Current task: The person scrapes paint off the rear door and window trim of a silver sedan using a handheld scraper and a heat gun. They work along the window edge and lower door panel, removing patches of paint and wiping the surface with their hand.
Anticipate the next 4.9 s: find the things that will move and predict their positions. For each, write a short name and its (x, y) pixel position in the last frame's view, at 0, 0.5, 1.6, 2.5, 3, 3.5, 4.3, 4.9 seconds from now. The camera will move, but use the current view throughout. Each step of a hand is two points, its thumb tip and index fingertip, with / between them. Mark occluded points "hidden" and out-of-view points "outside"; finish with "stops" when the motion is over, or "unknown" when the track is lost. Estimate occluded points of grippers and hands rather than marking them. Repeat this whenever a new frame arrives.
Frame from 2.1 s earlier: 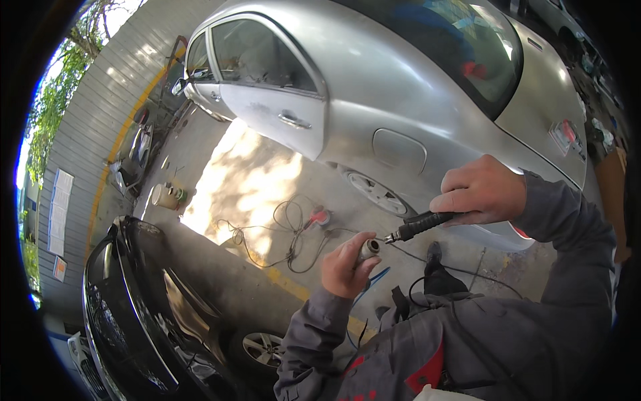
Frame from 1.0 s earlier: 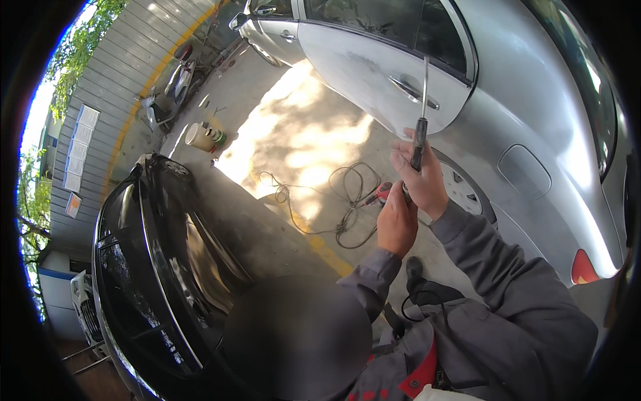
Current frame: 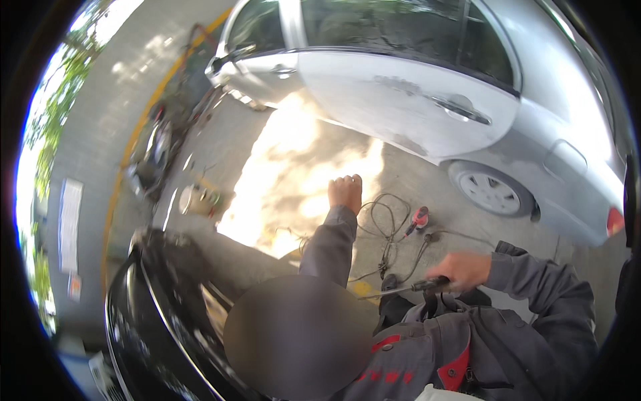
black air blow gun with long metal nozzle: (429, 285) (431, 227) (425, 281) (383, 276) (410, 295) (470, 246) (516, 139) (426, 89)
blue air hose with metal coupler: (465, 276) (423, 290) (418, 298) (425, 286) (434, 280) (445, 278) (468, 272) hidden
left hand: (355, 186)/(352, 180) (356, 149)/(375, 148) (418, 264)/(414, 261) (382, 266)/(370, 262) (409, 285)/(399, 280) (461, 254)/(463, 247) (298, 271)/(296, 269) (263, 234)/(264, 235)
right hand: (431, 269)/(433, 262) (420, 225)/(426, 227) (514, 245)/(520, 245) (451, 391)/(450, 394) (430, 385)/(433, 385) (435, 261)/(467, 243) (520, 146)/(516, 151) (434, 90)/(439, 97)

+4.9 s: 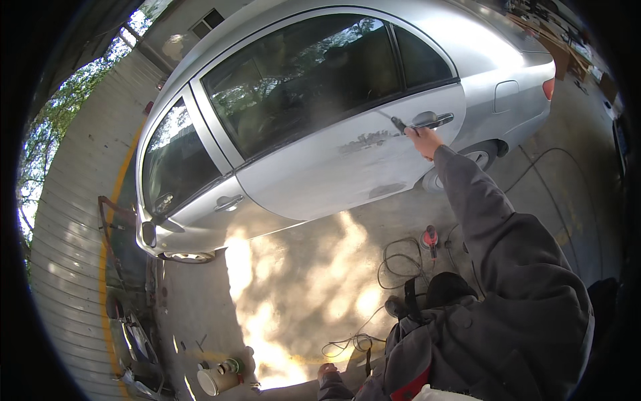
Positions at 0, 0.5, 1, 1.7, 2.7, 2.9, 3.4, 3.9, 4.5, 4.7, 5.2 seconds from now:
black air blow gun with long metal nozzle: (400, 125) (321, 136) (265, 164) (368, 142) (462, 151) (460, 149) (452, 152) (451, 149) (448, 151) (446, 156) (472, 153)
left hand: (332, 363)/(331, 363) (325, 371)/(324, 373) (333, 368)/(334, 369) (324, 337)/(321, 336) (341, 329)/(335, 327) (340, 332)/(334, 330) (322, 332)/(317, 329) (323, 337)/(317, 332) (330, 343)/(324, 340) stops
right hand: (411, 121)/(412, 125) (325, 133)/(334, 141) (265, 173)/(277, 175) (370, 149)/(376, 152) (464, 152)/(464, 155) (457, 156)/(457, 157) (454, 154)/(454, 153) (451, 156)/(452, 156) (449, 159)/(452, 154) (446, 165)/(451, 154) (472, 158)/(473, 154)

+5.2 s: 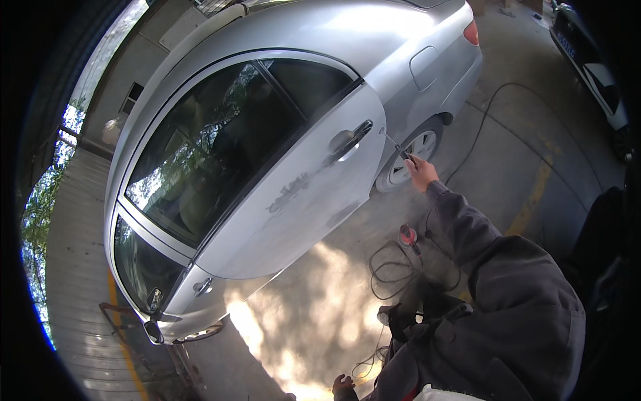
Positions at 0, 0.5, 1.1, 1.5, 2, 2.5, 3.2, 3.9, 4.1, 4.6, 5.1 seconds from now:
black air blow gun with long metal nozzle: (404, 153) (391, 166) (360, 185) (352, 185) (346, 190) (357, 188) (329, 204) (252, 259) (241, 277) (269, 270) (348, 211)
left hand: (350, 376)/(343, 374) (352, 369)/(345, 366) (355, 369)/(351, 366) (356, 373)/(350, 371) (348, 378)/(344, 375) (343, 376)/(337, 373) (336, 372)/(332, 370) (340, 383)/(336, 381) (346, 389)/(346, 389) (352, 394)/(352, 393) (344, 374)/(342, 371)
right hand: (406, 160)/(407, 153) (397, 168)/(397, 165) (366, 186)/(368, 183) (358, 194)/(360, 187) (350, 201)/(353, 189) (358, 198)/(361, 190) (331, 220)/(333, 214) (256, 268)/(261, 264) (245, 280)/(249, 276) (273, 276)/(276, 269) (351, 220)/(355, 214)

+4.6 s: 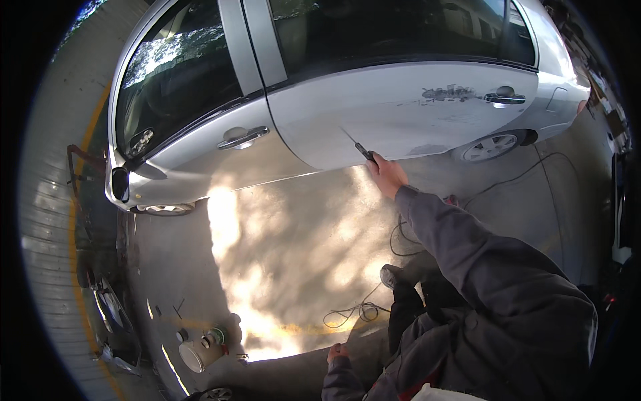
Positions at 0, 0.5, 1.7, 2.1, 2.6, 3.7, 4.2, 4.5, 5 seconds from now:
black air blow gun with long metal nozzle: (364, 152) (481, 143) (377, 167) (370, 172) (335, 154) (385, 183) (417, 178) (436, 181) (391, 186)
left hand: (344, 344)/(339, 343) (350, 318)/(344, 314) (335, 332)/(331, 328) (337, 339)/(332, 336) (336, 307)/(329, 304) (327, 279)/(320, 276) (330, 274)/(324, 269) (330, 276)/(324, 272) (329, 292)/(322, 288)
right hand: (368, 161)/(371, 156) (483, 153)/(483, 150) (380, 176)/(383, 168) (367, 185)/(370, 175) (340, 168)/(338, 158) (392, 186)/(393, 180) (424, 182)/(425, 179) (430, 185)/(431, 185) (395, 190)/(396, 187)

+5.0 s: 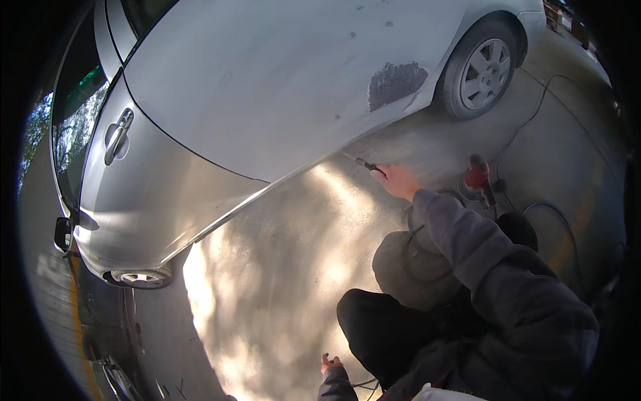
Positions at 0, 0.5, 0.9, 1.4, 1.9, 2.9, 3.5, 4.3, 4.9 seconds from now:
black air blow gun with long metal nozzle: (368, 165) (322, 200) (447, 119) (464, 108) (477, 101) (501, 57) (496, 59) (487, 58) (497, 46)
blue air hose with metal coupler: (541, 207) (537, 216) (561, 189) (567, 157) (565, 144) (578, 126) stops
left hand: (334, 358)/(324, 354) (339, 369)/(329, 365) (299, 319)/(290, 312) (380, 93)/(391, 74) (432, 55)/(442, 36) (458, 0)/outside outside outside outside
right hand: (376, 168)/(378, 166) (334, 201)/(333, 196) (446, 129)/(447, 127) (465, 120)/(463, 110) (478, 116)/(479, 100) (503, 69)/(502, 59) (503, 76)/(498, 61) (495, 75)/(487, 58) (505, 64)/(497, 48)

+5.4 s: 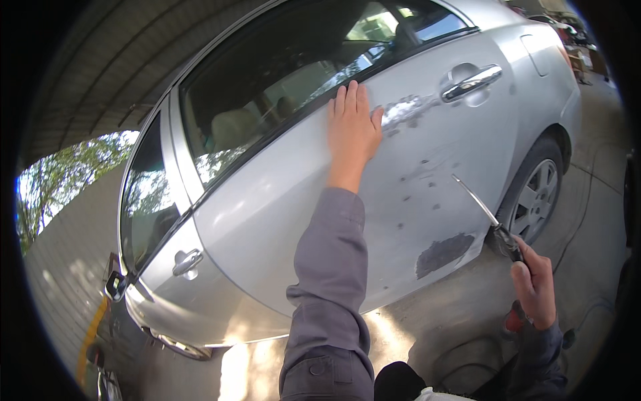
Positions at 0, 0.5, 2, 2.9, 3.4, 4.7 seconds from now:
black air blow gun with long metal nozzle: (507, 243) (459, 273) (430, 297) (438, 330) (405, 326) (372, 309)
blue air hose with metal coupler: (591, 313) (538, 368) (527, 356) (512, 354) (457, 354) (447, 362)
left hand: (376, 113)/(357, 88) (218, 220)/(201, 214) (399, 219)/(380, 194) (334, 275)/(333, 258) (313, 282)/(295, 267) (327, 294)/(318, 282)
right hand: (513, 265)/(507, 238) (466, 298)/(463, 268) (442, 315)/(436, 288) (444, 345)/(438, 322) (408, 342)/(405, 319) (375, 325)/(376, 306)

